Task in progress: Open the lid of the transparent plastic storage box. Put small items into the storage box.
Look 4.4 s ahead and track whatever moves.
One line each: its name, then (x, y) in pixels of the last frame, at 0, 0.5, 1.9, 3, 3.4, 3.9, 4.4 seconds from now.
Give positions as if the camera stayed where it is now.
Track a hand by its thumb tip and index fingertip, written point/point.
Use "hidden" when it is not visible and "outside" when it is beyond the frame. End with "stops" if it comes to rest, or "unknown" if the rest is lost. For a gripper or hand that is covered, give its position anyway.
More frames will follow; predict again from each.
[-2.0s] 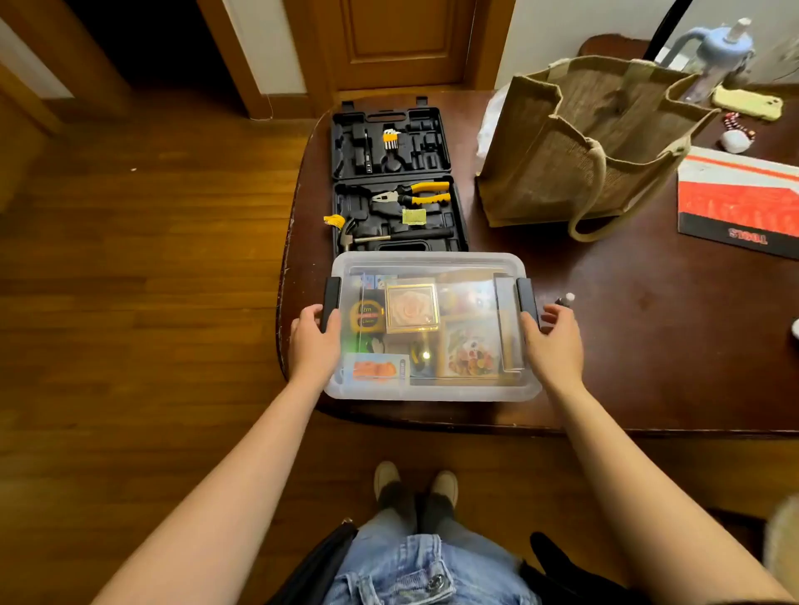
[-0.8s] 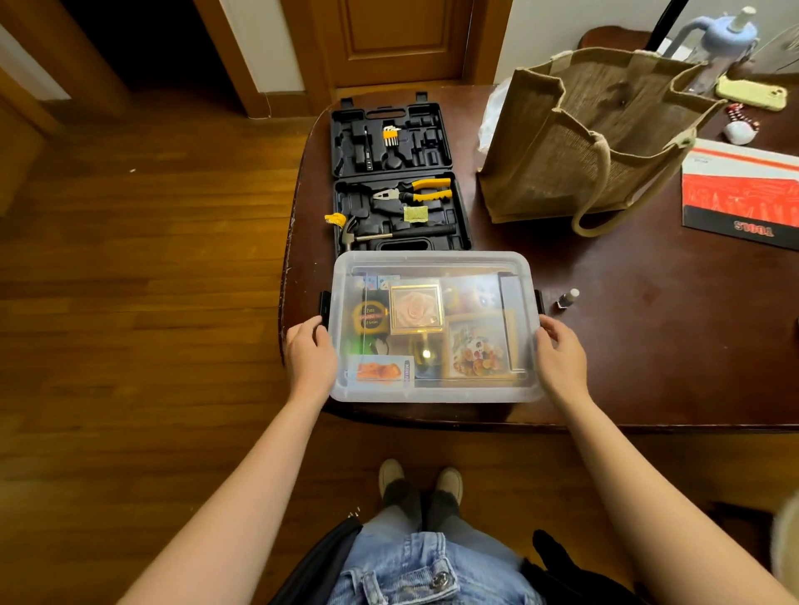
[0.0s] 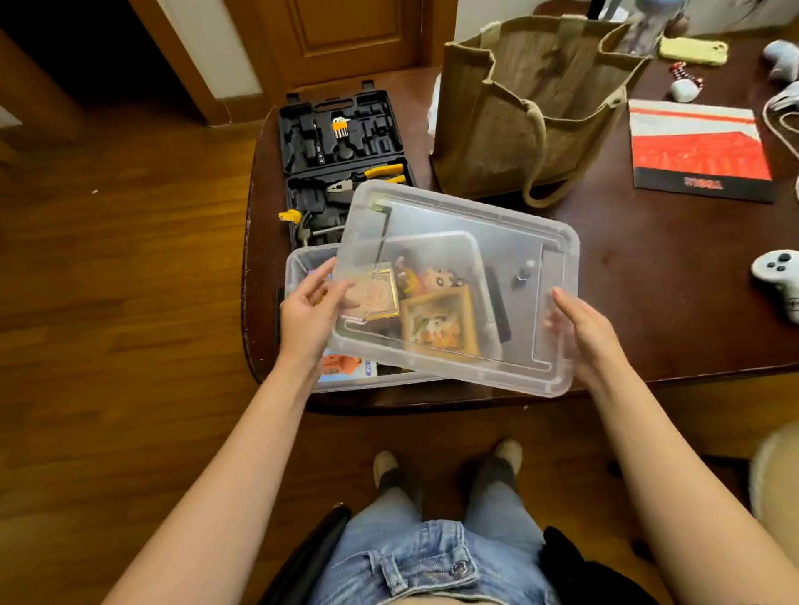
clear plastic lid: (454, 287) (622, 262) (622, 292) stops
wooden picture frame: (438, 324) (438, 324) (438, 324) (438, 324) (435, 338) (426, 345) (426, 345)
left hand: (349, 283)/(338, 259) (594, 298)/(586, 289) (564, 287)/(576, 283) (379, 315)/(379, 255) (369, 318)/(366, 255) (373, 326)/(376, 265) (436, 259)/(432, 251)
right hand: (551, 291)/(544, 296) (682, 332)/(691, 328) (596, 315)/(589, 320) (438, 280)/(440, 288) (421, 307)/(431, 295) (505, 236)/(505, 237) (524, 255)/(525, 257)

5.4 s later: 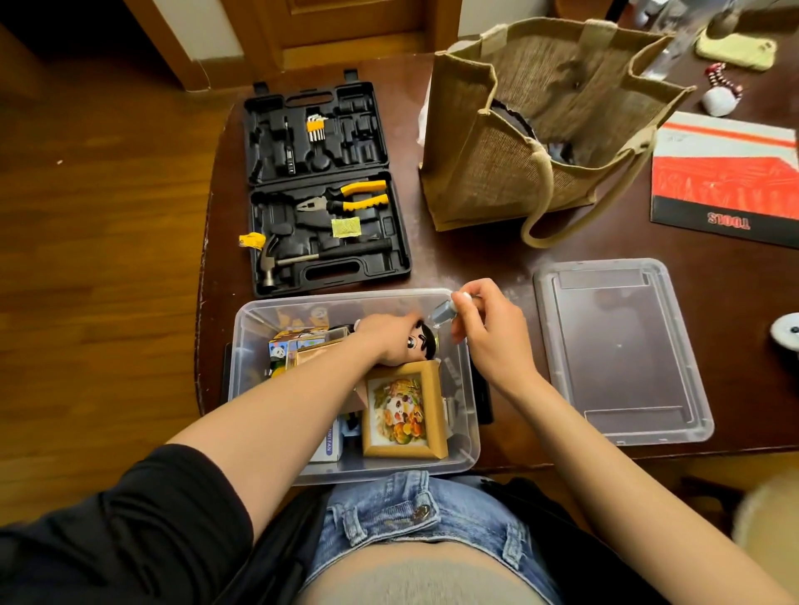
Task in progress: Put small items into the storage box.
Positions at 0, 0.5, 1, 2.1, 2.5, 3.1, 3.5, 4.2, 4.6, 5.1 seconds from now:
small bottle with white cap: (446, 311) (451, 306) hidden hidden (429, 325) stops
pink rose display box: (327, 364) (327, 364) (327, 364) (327, 364) (327, 364) (327, 364) (327, 364) (331, 369) (323, 372) (291, 382)
wooden picture frame: (403, 410) (403, 410) (403, 410) (403, 410) (403, 410) (403, 410) (403, 410) (403, 410) (393, 413) (380, 413)
cartoon boy figurine: (416, 339) (403, 360) (400, 365) (397, 365) (394, 358) (399, 354) (400, 353) (366, 351) stops
left hand: (427, 354)/(420, 319) (404, 354)/(406, 335) (394, 350)/(400, 347) (394, 337)/(396, 348) (398, 336)/(412, 329) (405, 333)/(427, 331) (408, 331)/(413, 340) (342, 386)/(327, 315) (331, 393)/(314, 319) (303, 399)/(282, 322)
right hand: (457, 294)/(455, 302) (461, 294)/(460, 301) (436, 328)/(429, 321) (425, 340)/(425, 340) (413, 341)/(414, 339) (414, 332)/(405, 334) (418, 336)/(412, 333) (401, 351)/(405, 334) (403, 379)/(408, 362) (396, 388)/(396, 374)

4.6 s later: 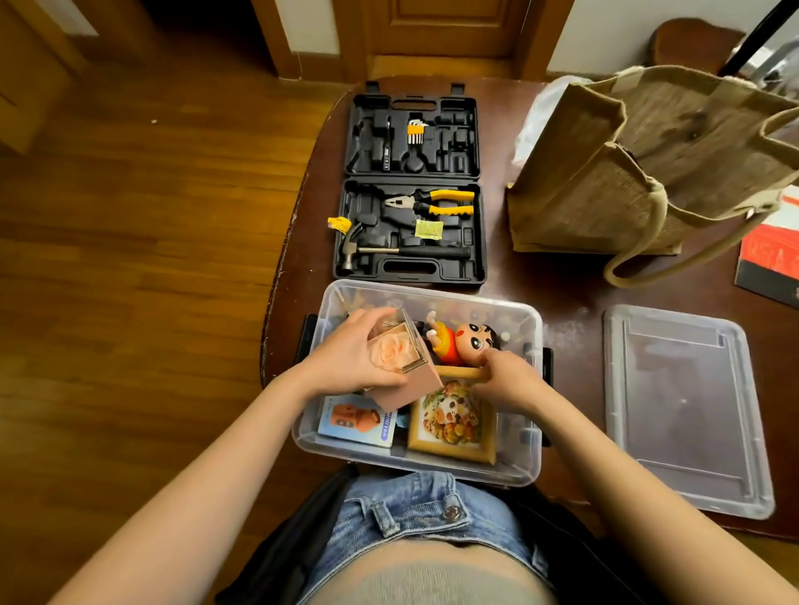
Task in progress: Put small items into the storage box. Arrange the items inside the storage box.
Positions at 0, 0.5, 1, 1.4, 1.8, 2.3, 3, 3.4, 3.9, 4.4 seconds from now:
pink rose display box: (399, 359) (372, 361) (369, 341) (380, 383) (371, 397) (370, 399) (358, 397) (356, 400) (367, 373) (398, 381)
wooden picture frame: (453, 414) (451, 409) (446, 417) (430, 444) stops
green and white carton: hidden hidden hidden hidden hidden hidden hidden (373, 326) (451, 324) (478, 331)
left hand: (407, 380)/(400, 307) (381, 379)/(373, 303) (381, 349)/(361, 283) (388, 384)/(379, 322) (383, 382)/(376, 338) (381, 387)/(374, 341) (372, 386)/(366, 339) (374, 393)/(368, 341) (390, 380)/(388, 317) (459, 326)/(459, 301)
right hand: (469, 384)/(474, 368) (466, 390)/(467, 376) (472, 412)/(454, 399) (430, 361)/(436, 384) (409, 355)/(407, 364) (389, 370)/(401, 374) (391, 381)/(405, 380) (388, 327)/(395, 321) (467, 306)/(469, 300) (512, 313)/(520, 283)

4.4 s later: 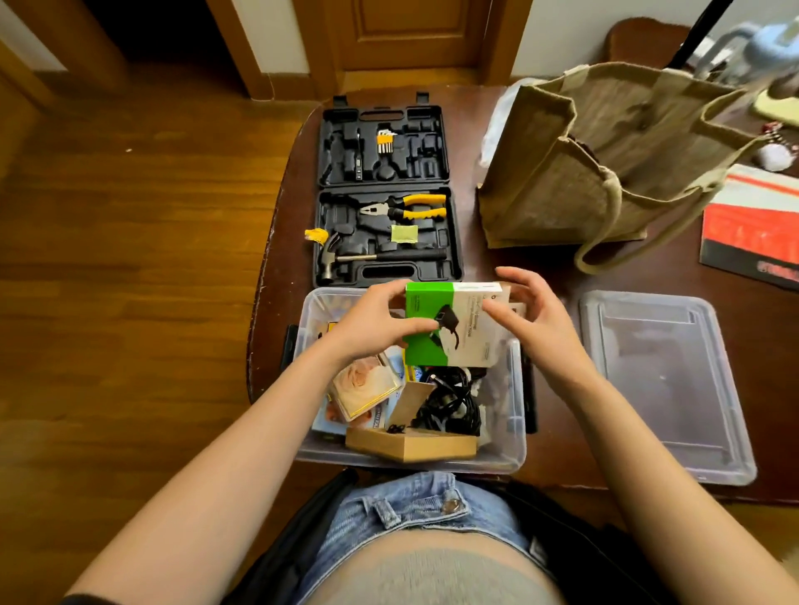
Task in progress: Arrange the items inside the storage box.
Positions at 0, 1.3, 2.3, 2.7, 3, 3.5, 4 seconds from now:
cartoon boy figurine: hidden (454, 349) (418, 389) stops
green and white carton: (454, 324) (481, 303) (445, 311) (449, 311) (448, 312) (445, 320) (452, 319)
left hand: (436, 322)/(434, 297) (446, 372)/(450, 325) (447, 345)/(441, 354) (422, 357)/(426, 359) (416, 360)/(419, 364) (429, 362)/(427, 363) (432, 357)/(429, 350)
right hand: (485, 304)/(491, 275) (502, 315)/(497, 295) (475, 322)/(459, 305) (481, 323)/(468, 306) (482, 323)/(468, 307) (469, 332)/(459, 318) (458, 358)/(458, 340)

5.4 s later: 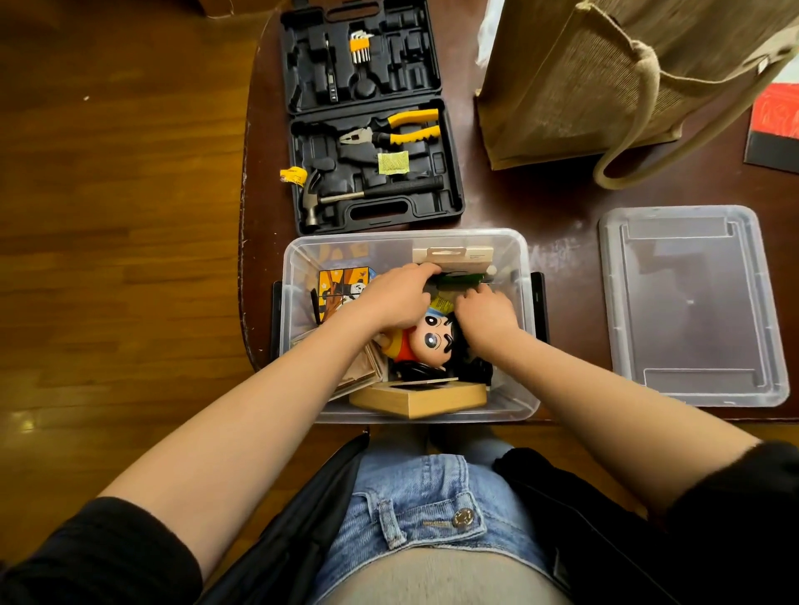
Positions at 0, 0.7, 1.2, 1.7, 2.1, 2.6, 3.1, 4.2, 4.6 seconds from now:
cartoon boy figurine: (419, 341) (419, 341) (419, 341) (419, 341) (419, 341) (378, 284) (344, 288) stops
black cable bundle with white tie: hidden hidden (460, 293) (325, 283) stops
coiled black cable: (463, 364) (463, 364) (463, 364) (463, 364) (463, 364) (422, 352) (422, 352) (406, 357) (412, 352)
left hand: (423, 292)/(438, 262) (425, 296)/(437, 270) (396, 271)/(417, 256) (423, 280)/(436, 285) (446, 359)/(453, 305) (393, 275)/(368, 258) (384, 272)/(395, 250) (453, 288)/(442, 314) (447, 310)/(416, 339)
right hand: (470, 334)/(465, 302) (477, 291)/(471, 282) (467, 303)/(475, 307) (484, 314)/(485, 328) (474, 331)/(472, 332) (440, 335)/(451, 341) (458, 359)/(460, 329) (384, 345)/(380, 317) (439, 311)/(442, 324)

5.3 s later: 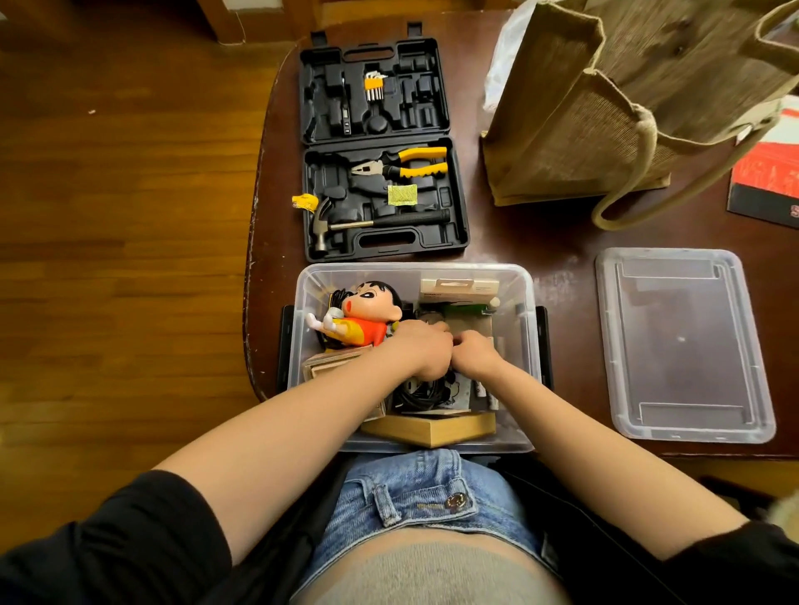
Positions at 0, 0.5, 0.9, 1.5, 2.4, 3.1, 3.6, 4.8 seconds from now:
right hand: (450, 354)/(444, 362) (487, 356)/(479, 357) (476, 332)/(480, 313) (489, 354)/(485, 349) (481, 366)/(472, 360) (472, 335)/(465, 325) (466, 347)/(460, 332) (470, 334)/(464, 321)

